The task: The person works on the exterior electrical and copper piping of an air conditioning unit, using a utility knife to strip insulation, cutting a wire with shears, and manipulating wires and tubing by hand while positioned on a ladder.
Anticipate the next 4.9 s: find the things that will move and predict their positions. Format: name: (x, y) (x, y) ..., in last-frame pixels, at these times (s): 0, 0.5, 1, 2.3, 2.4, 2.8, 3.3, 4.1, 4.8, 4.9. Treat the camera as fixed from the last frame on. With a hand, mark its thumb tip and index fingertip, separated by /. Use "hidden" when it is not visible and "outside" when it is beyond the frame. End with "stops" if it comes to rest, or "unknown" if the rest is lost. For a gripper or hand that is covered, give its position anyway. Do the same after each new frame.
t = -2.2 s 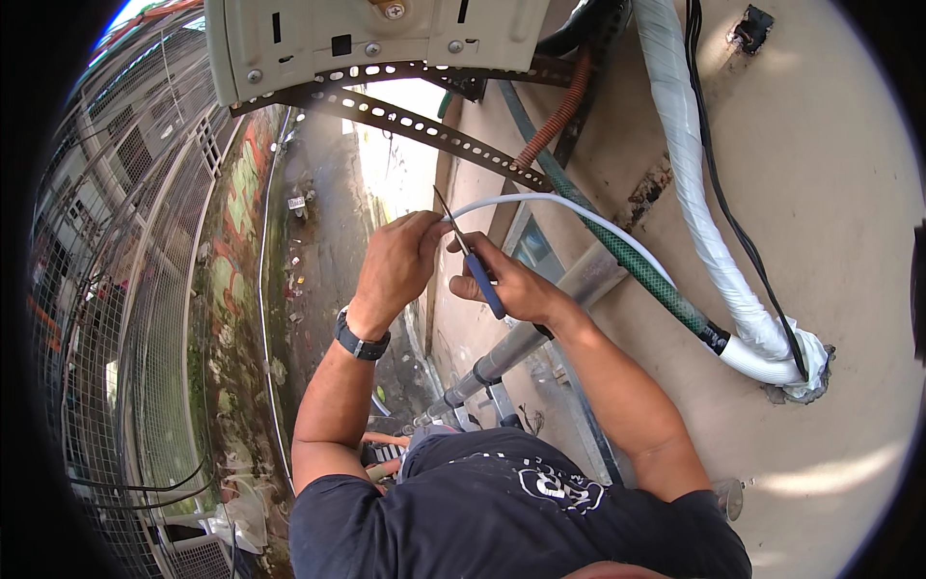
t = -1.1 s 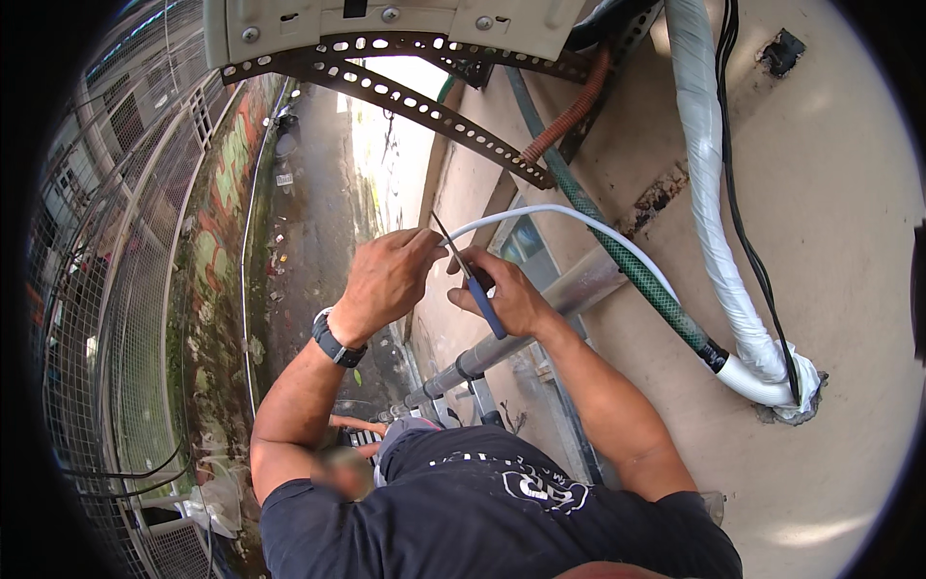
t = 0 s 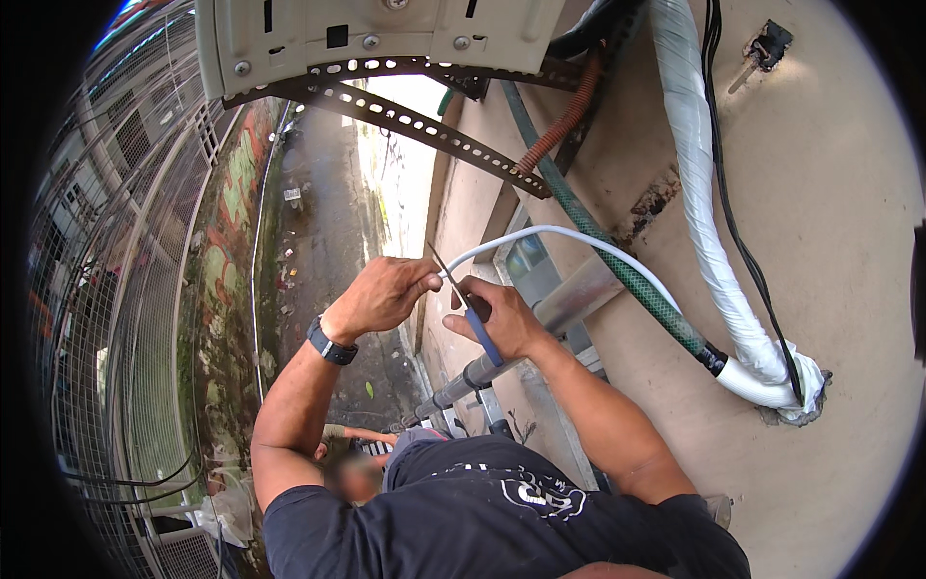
white electrical cable: (550, 229) (546, 223) (560, 222) (633, 319) (608, 310) (604, 279) (593, 263) (699, 135) (704, 139) (705, 140)
blue-handled scissors: (469, 310) (466, 308) (452, 316) outside outside outside (559, 514) (564, 498) (567, 485) (567, 485)
left hand: (437, 277)/(432, 281) (432, 277)/(431, 279) (390, 322)/(387, 315) (654, 221)/(642, 169) (632, 166)/(619, 149) (693, 179)/(677, 166) (700, 147)/(678, 132) (759, 185)/(760, 165) (759, 156)/(741, 125) (745, 135)/(725, 105)
right hand: (445, 322)/(464, 304) (443, 325)/(460, 308) (434, 340)/(439, 320) outside/(657, 562) outside outside (554, 524)/(570, 521) (567, 499)/(579, 492) outside outside

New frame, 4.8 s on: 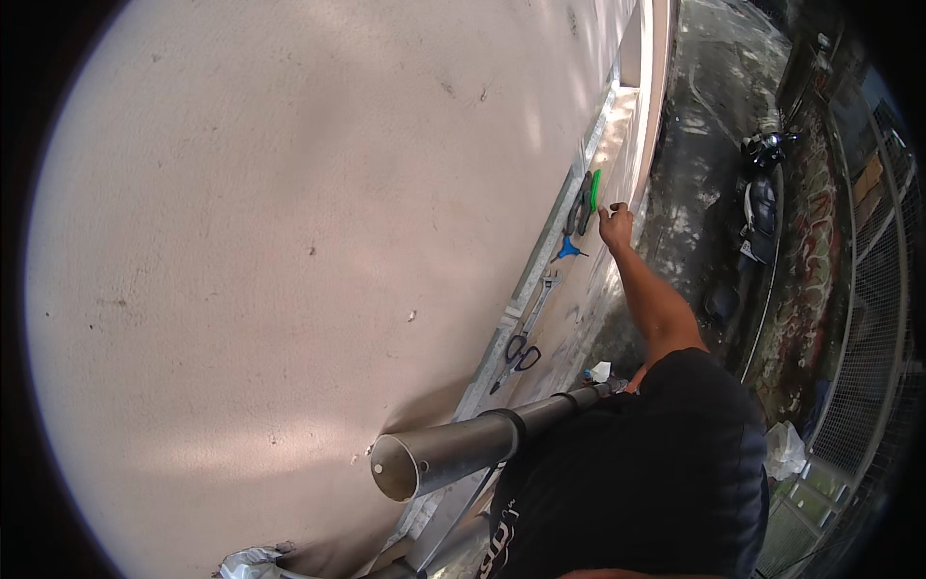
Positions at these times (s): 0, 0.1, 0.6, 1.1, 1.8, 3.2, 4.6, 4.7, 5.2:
white electrical cable: outside outside outside outside (177, 517) (352, 559) (190, 528) stops
green utility knife: (595, 190) (595, 190) (615, 170) (635, 149) hidden hidden outside stops
right hand: (600, 207)/(614, 206) (588, 200)/(603, 199) (588, 181)/(595, 194) (641, 129)/(635, 135) unknown

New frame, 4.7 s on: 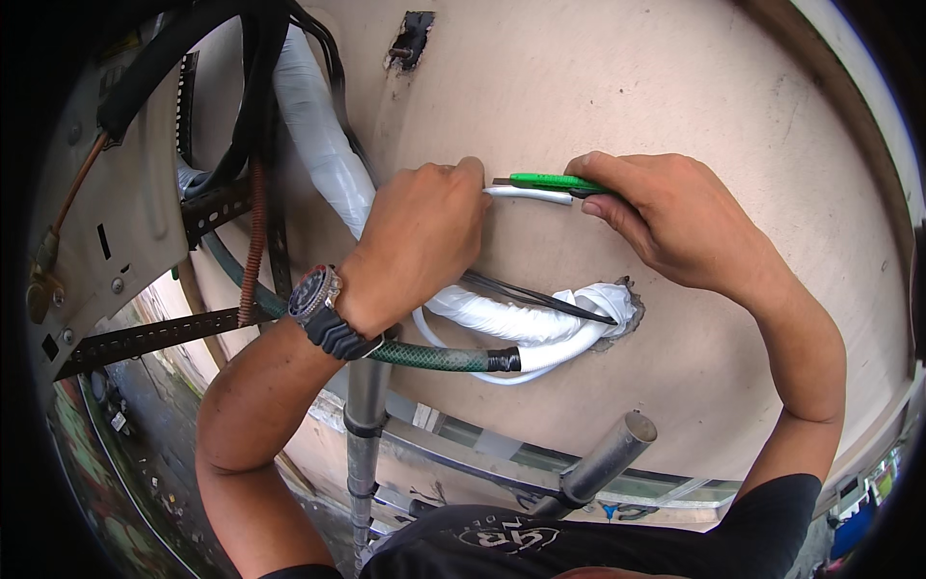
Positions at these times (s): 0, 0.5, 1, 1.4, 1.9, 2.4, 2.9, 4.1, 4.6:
white electrical cable: (506, 193) (509, 193) (486, 193) (490, 192) (496, 193) stops
green utility knife: (554, 182) (548, 186) (538, 191) (551, 205) (563, 207) (538, 197) (547, 199) (600, 218) (626, 219)
right hand: (596, 204)/(586, 182) (591, 201)/(572, 179) (586, 207)/(560, 179) (598, 222)/(544, 191) (607, 228)/(560, 194) (608, 222)/(575, 193) (620, 225)/(576, 188) (661, 247)/(624, 211) (669, 253)/(646, 212)

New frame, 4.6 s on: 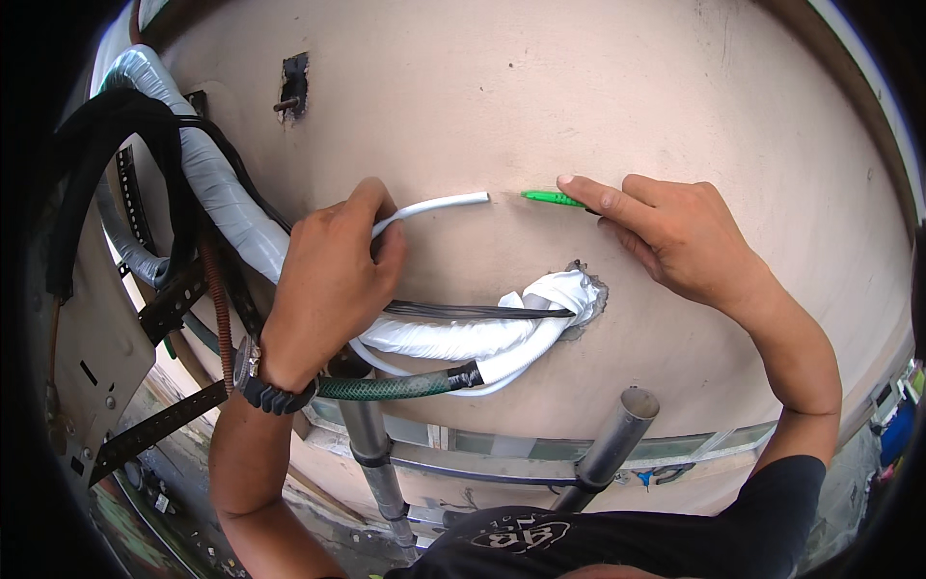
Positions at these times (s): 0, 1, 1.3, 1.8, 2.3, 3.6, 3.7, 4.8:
white electrical cable: (417, 208) hidden hidden hidden (382, 364) (346, 398) (339, 409) (343, 397)
green utility knife: (553, 198) (687, 484) (697, 474) (698, 467) hidden hidden hidden hidden
left hand: (386, 222)/(378, 215) (313, 193)/(304, 205) (311, 220)/(303, 231) (334, 241)/(327, 253) (388, 387)/(381, 384) (346, 405)/(344, 392) (355, 402)/(337, 392) (318, 393)/(340, 391)
right hand: (611, 221)/(572, 186) (685, 483)/(681, 485) (688, 471)/(693, 479) (689, 471)/(698, 468) (756, 423)/(753, 409) (375, 399)/(380, 394) (371, 401)/(380, 394) (364, 413)/(373, 391)

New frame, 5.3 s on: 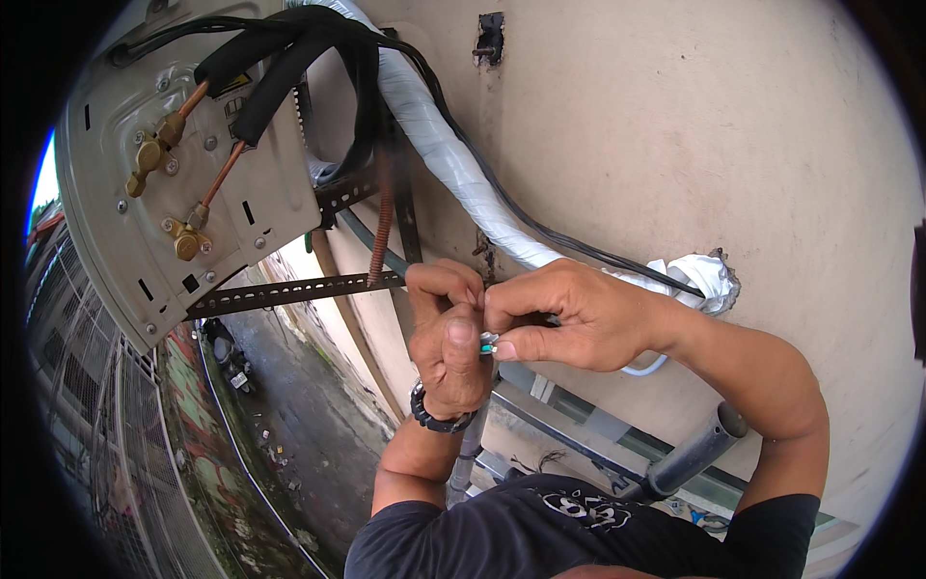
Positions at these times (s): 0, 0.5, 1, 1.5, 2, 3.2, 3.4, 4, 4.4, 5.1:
white electrical cable: (488, 343) (474, 312) (477, 253) (456, 259) (480, 266) (482, 272) (480, 274) (468, 272) (498, 297) (577, 283)
left hand: (463, 326)/(485, 338) (484, 332)/(452, 296) (444, 292)/(462, 271) (399, 272)/(427, 263) (456, 320)/(456, 298) (452, 305)/(470, 267) (429, 295)/(454, 281) (405, 241)/(429, 243) (458, 355)/(477, 325) (584, 306)/(564, 243)
right hand: (506, 351)/(514, 343) (488, 314)/(495, 328) (463, 310)/(479, 310) (453, 338)/(476, 339) (442, 327)/(467, 337) (468, 310)/(485, 316) (460, 330)/(478, 323) (476, 386)/(493, 375) (494, 353)/(507, 331) (592, 263)/(566, 328)

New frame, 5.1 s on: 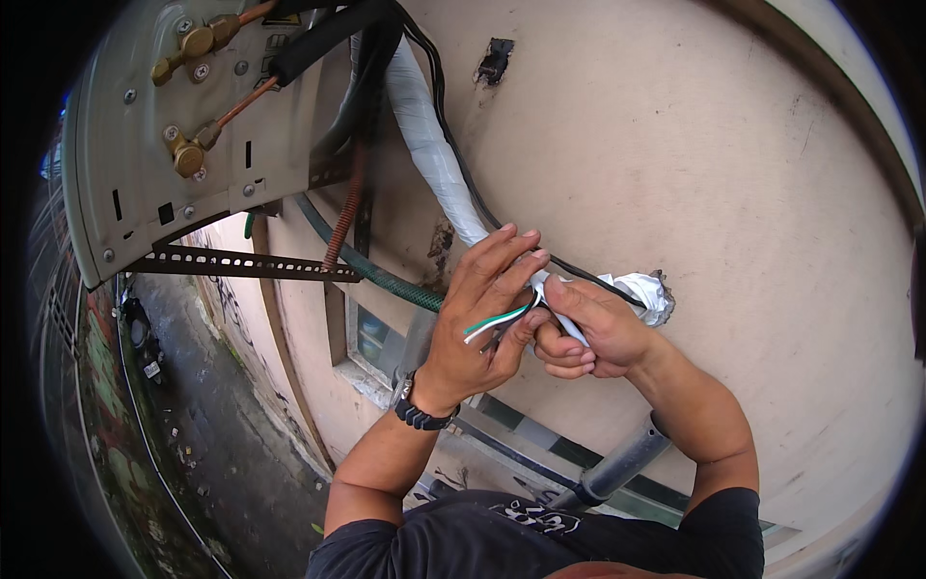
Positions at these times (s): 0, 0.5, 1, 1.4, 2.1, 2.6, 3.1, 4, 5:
white electrical cable: (538, 287) (501, 297) (534, 356) (490, 340) (456, 306) (446, 305) (471, 314) (555, 315) (563, 332)
blue-handled scissors: hidden hidden (574, 500) (574, 500) (596, 526) (612, 543) (686, 546) (624, 379) (645, 368)
left hand: (541, 309)/(534, 248) (463, 260)/(491, 280) (470, 288)/(463, 267) (457, 249)/(442, 234) (413, 277)/(395, 254) (402, 254)/(417, 251) (419, 265)/(427, 257) (540, 327)/(532, 315) (537, 342)/(545, 326)
right hand: (554, 270)/(523, 327) (500, 328)/(519, 325) (782, 504)/(772, 493) (573, 536)/(580, 533) (546, 507)/(547, 498) (610, 559)/(616, 542) (682, 567)/(692, 543) (503, 450)/(552, 379) (537, 435)/(558, 379)

